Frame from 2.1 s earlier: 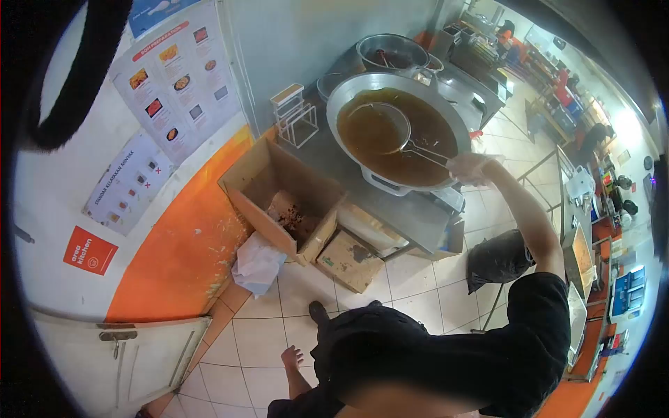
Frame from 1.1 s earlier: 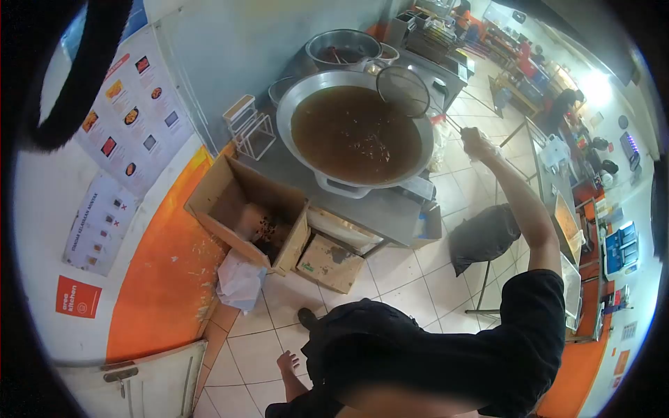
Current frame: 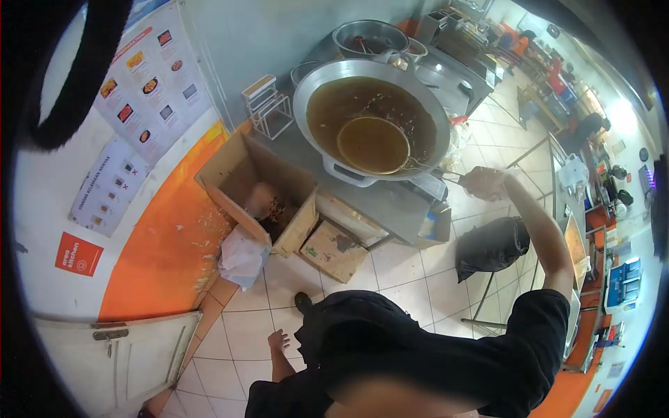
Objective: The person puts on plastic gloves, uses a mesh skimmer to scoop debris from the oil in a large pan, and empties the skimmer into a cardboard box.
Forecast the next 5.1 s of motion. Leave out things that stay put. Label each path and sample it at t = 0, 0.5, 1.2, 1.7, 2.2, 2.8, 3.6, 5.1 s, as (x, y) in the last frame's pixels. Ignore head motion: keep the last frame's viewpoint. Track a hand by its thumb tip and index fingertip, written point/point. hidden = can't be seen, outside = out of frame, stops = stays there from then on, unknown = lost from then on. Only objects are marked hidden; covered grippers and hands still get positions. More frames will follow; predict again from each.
long-handled mesh skimmer: (375, 145) (364, 131) (419, 96) (412, 110) (384, 138) (356, 138) (364, 103) (233, 212)
left hand: (279, 331)/(281, 331) (279, 329)/(280, 330) (276, 332)/(278, 332) (277, 339)/(279, 339) (284, 352)/(286, 352) (279, 345)/(281, 345) (275, 334)/(277, 334) (248, 247)/(244, 240)
right hand: (466, 185)/(471, 193) (450, 194)/(459, 198) (466, 159)/(467, 164) (465, 162)/(467, 164) (452, 180)/(457, 181) (444, 191)/(452, 197) (436, 158)/(442, 171) (265, 226)/(269, 226)

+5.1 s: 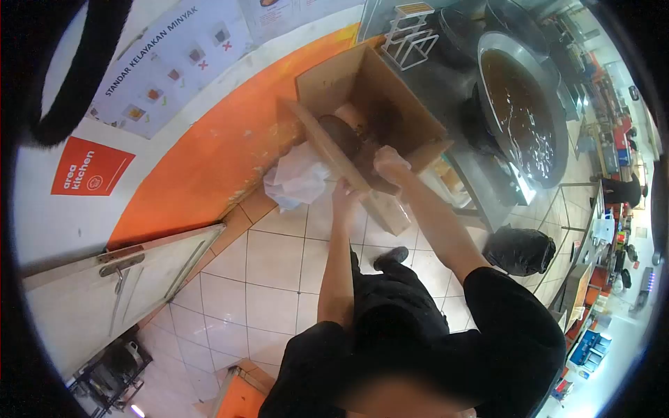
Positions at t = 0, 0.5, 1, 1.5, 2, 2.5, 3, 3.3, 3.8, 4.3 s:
long-handled mesh skimmer: (341, 136) (357, 135) (356, 130) (579, 89) (559, 96) (549, 127) (553, 139) (579, 120) (549, 91) (552, 119)
left hand: (365, 190)/(356, 178) (363, 189)/(355, 174) (369, 183)/(356, 173) (304, 276)/(302, 276) (364, 312)/(361, 311) (364, 307)/(361, 307) (349, 296)/(346, 294) (352, 298)/(349, 297) (349, 298)/(346, 297) (347, 301)/(345, 299)
right hand: (380, 167)/(382, 168) (395, 144)/(394, 140) (415, 132)/(417, 133) (592, 194)/(586, 196) (565, 169)/(567, 168) (566, 194)/(568, 199) (571, 217)/(570, 224) (580, 208)/(578, 214) (557, 167)/(558, 168) (563, 189)/(567, 198)

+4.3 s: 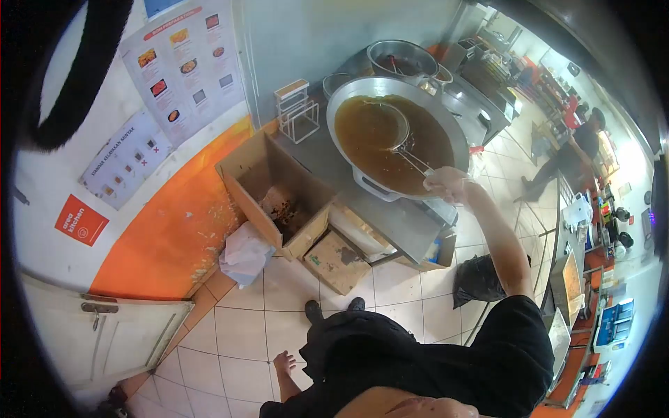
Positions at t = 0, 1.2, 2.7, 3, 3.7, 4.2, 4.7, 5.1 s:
long-handled mesh skimmer: (380, 126) (449, 113) (416, 147) (443, 112) (419, 138) (390, 158) (397, 144) (431, 112)
left hand: (286, 351)/(286, 352) (282, 341)/(282, 342) (284, 337)/(284, 339) (284, 338)/(284, 339) (286, 343)/(286, 345) (284, 340)/(284, 341) stops
right hand: (429, 184)/(437, 190) (496, 171)/(496, 169) (480, 216)/(482, 222) (490, 190)/(492, 190) (477, 190)/(480, 195) (469, 212)/(474, 216) (476, 207)/(481, 216) (487, 188)/(487, 190)

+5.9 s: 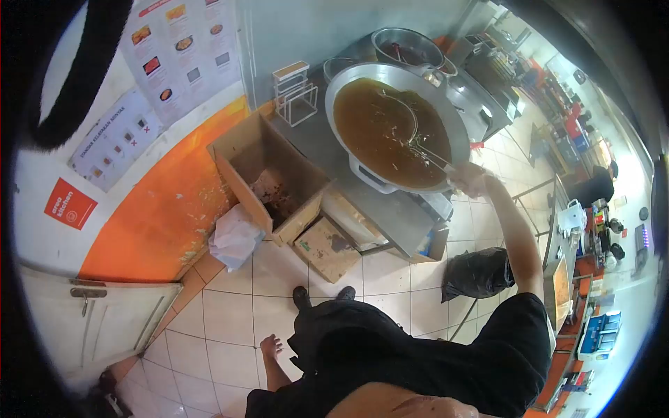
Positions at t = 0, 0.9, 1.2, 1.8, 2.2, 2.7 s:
long-handled mesh skimmer: (391, 120) (386, 107) (390, 99) (393, 100) (328, 90) (244, 196)
left hand: (273, 335)/(274, 336) (261, 299)/(262, 300) (259, 208)/(250, 212) (262, 215)/(254, 212) (251, 225)/(245, 218) (254, 227)/(253, 220)
right hand: (449, 176)/(454, 183) (454, 183)/(453, 190) (448, 173)/(444, 181) (449, 176)/(436, 179) (367, 193)/(367, 197) (283, 218)/(285, 215)

